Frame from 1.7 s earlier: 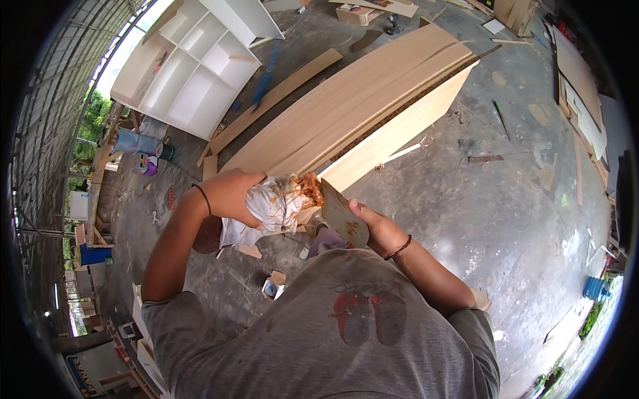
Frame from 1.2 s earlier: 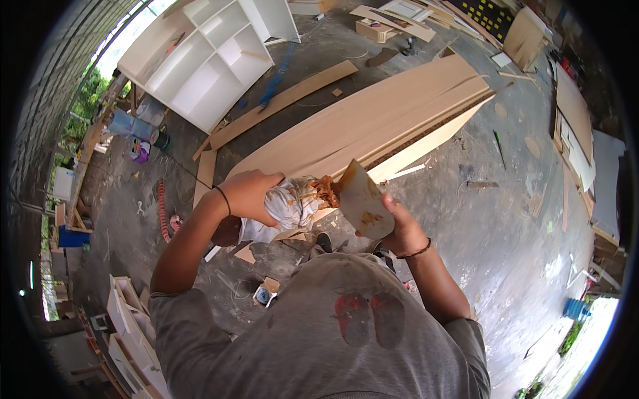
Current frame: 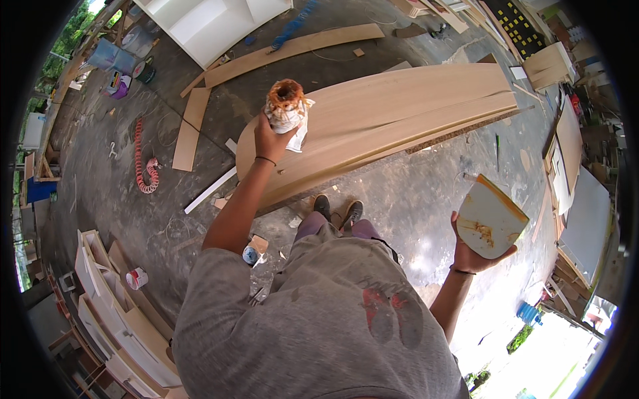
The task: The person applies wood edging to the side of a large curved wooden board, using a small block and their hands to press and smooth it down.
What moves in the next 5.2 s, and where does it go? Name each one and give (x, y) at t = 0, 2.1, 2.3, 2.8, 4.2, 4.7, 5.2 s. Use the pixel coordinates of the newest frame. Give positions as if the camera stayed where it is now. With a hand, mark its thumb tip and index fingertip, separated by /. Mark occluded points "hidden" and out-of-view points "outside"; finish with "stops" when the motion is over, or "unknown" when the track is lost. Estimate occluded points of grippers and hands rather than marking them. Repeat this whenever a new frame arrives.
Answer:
flat white glue spreader: (489, 218) (394, 175) (397, 172) (397, 171) (380, 182) (369, 184) (369, 180)
long glue-coated edging strip: (384, 162) (398, 153) (401, 150) (401, 148) (388, 155) (383, 156) (384, 153)
left hand: (300, 125)/(274, 105) (347, 183)/(350, 174) (348, 183)/(353, 174) (348, 183)/(352, 174) (340, 191)/(341, 177) (331, 190)/(333, 184) (331, 189)/(332, 183)
right hand: (514, 252)/(506, 211) (377, 192)/(385, 171) (380, 187)/(388, 167) (379, 185)/(388, 165) (363, 200)/(372, 178) (349, 201)/(359, 180) (351, 198)/(360, 178)

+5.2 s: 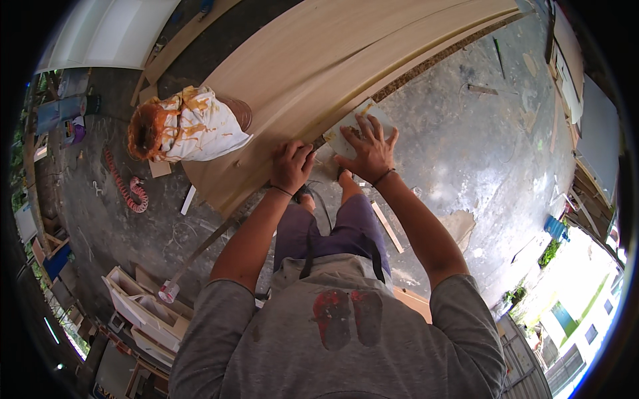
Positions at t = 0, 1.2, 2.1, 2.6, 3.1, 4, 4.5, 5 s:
flat white glue spreader: (357, 131) (353, 157) (330, 152) (333, 149) (339, 153) (297, 187) (307, 180) (302, 178)
long glue-coated edging strip: (364, 101) (348, 120) (358, 111) (359, 110) (351, 113) (324, 139) stops
left hand: (312, 155)/(311, 148) (290, 177)/(287, 165) (284, 180)/(281, 169) (285, 178)/(282, 167) (283, 174)/(281, 165) (263, 198)/(260, 188) stops
right hand: (340, 160)/(344, 130) (358, 165)/(350, 142) (315, 184)/(317, 155) (320, 177)/(322, 150) (326, 179)/(330, 152) (292, 215)/(293, 186) (295, 207)/(294, 180) (292, 205)/(293, 177)

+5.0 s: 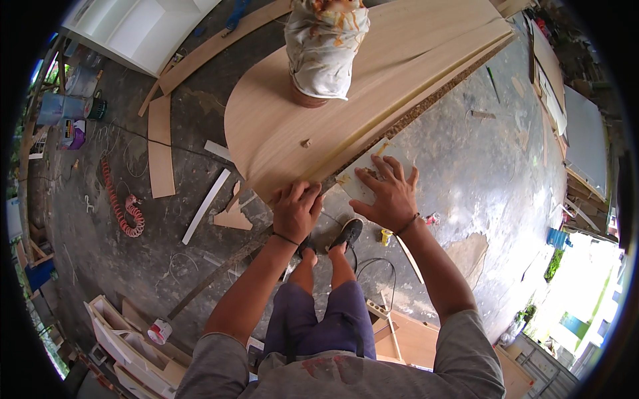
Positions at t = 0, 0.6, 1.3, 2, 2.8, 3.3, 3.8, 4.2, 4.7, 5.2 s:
flat white glue spreader: (369, 173) (370, 170) (368, 196) (339, 200) (339, 198) (350, 203) (323, 221) (323, 225) (325, 225) (330, 216)
long glue-coated edging strip: (393, 131) (397, 129) (375, 147) (368, 153) (374, 147) (371, 143) (351, 164) (348, 170) (352, 168) (345, 174)
left hand: (320, 198)/(318, 186) (321, 197)/(321, 186) (316, 208)/(309, 191) (286, 218)/(282, 218) (286, 216)/(281, 216) (281, 217)/(276, 217) (277, 228)/(271, 225) (282, 230)/(277, 222) (281, 231)/(279, 224) (285, 229)/(284, 223)
right hand: (356, 205)/(359, 172) (354, 202)/(358, 171) (377, 209)/(362, 181) (323, 234)/(326, 200) (322, 233)/(327, 198) (336, 238)/(346, 205) (306, 255)/(308, 222) (307, 257)/(309, 223) (311, 257)/(313, 224) (313, 250)/(316, 218)

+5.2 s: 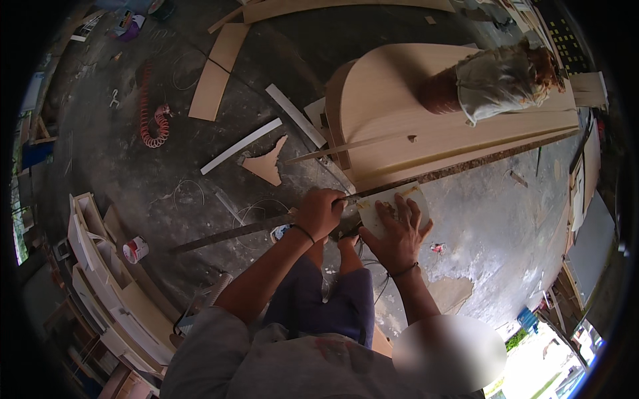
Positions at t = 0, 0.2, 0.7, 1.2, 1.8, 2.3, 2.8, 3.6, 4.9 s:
flat white glue spreader: (392, 209) (396, 213) (466, 262) (513, 250) (559, 355) hidden outside hidden hidden
long glue-coated edging strip: (421, 180) (427, 177) (449, 190) (461, 183) (510, 200) (517, 296) (465, 389) (496, 357) hidden
left hand: (342, 203)/(342, 196) (347, 201)/(347, 196) (360, 245)/(356, 228) (330, 269)/(331, 243) (316, 194)/(317, 174) (369, 218)/(375, 206) (401, 278)/(412, 269) (380, 277)/(393, 261) unknown
right hand: (363, 233)/(379, 205) (368, 233)/(384, 207) (509, 276)/(473, 234) (532, 279)/(537, 239) (545, 375)/(573, 348) unknown

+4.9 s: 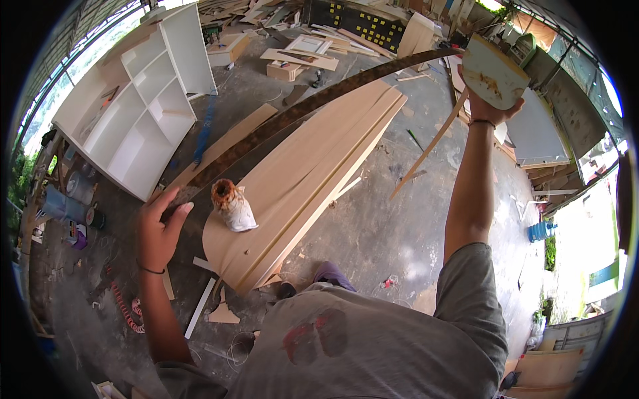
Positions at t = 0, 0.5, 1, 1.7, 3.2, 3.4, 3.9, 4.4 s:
flat white glue spreader: (493, 73) (481, 11) (424, 17) (346, 41) (402, 157) (407, 169) (389, 181) (342, 164)
long glue-coated edging strip: (334, 92) (344, 48) (253, 31) (241, 111) (288, 169) stops
long wood-grain edging strip: (310, 177) (310, 177) (310, 177) (310, 177) (310, 177) (308, 184) (320, 167) (330, 185)
left hand: (185, 206)/(177, 189) (256, 95)/(245, 87) (215, 105)/(206, 100) (167, 202)/(160, 196) (213, 252)/(208, 244) (237, 259)/(230, 254) (252, 265)/(249, 266) (242, 281)/(242, 283)
right hand: (524, 102)/(509, 65) (506, 27)/(495, 7) outside (379, 40)/(353, 29) (428, 159)/(411, 148) (432, 171)/(414, 159) (416, 180)/(393, 170) (356, 160)/(344, 161)

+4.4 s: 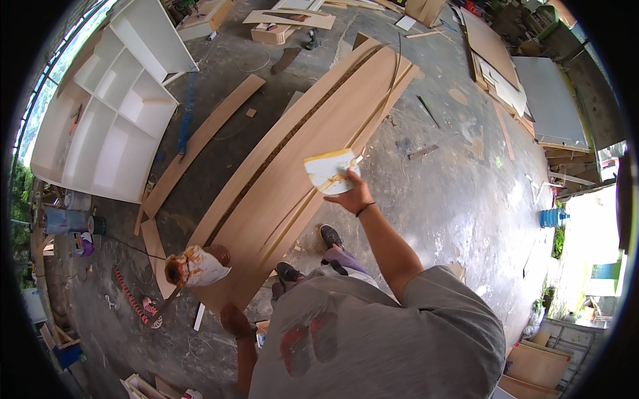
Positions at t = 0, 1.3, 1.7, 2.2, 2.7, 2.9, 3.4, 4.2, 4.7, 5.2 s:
flat white glue spreader: (332, 172) (364, 124) (385, 86) (391, 75) (395, 91) (380, 96) (370, 123) (379, 117) (388, 115) (405, 131)
long wood-grain edging strip: (319, 190) (336, 165) (335, 160) (308, 218) (297, 220) (300, 204) (324, 184) (326, 180) (325, 179) (317, 199)
left hand: (231, 305)/(232, 305) (249, 296)/(241, 293) (252, 303)/(247, 299) (258, 312)/(249, 301) (235, 319)/(229, 313) (236, 319)/(232, 315) (235, 313)/(225, 308) (244, 309)/(236, 303) (249, 303)/(240, 299) (264, 288)/(238, 283)
right hand: (348, 168)/(334, 166) (376, 122)/(369, 120) (396, 85)/(388, 83) (402, 75)/(395, 75) (401, 91)/(393, 92) (394, 95)/(386, 95) (379, 119)/(374, 118) (386, 114)/(381, 114) (398, 115)/(390, 112) (431, 133)/(407, 125)

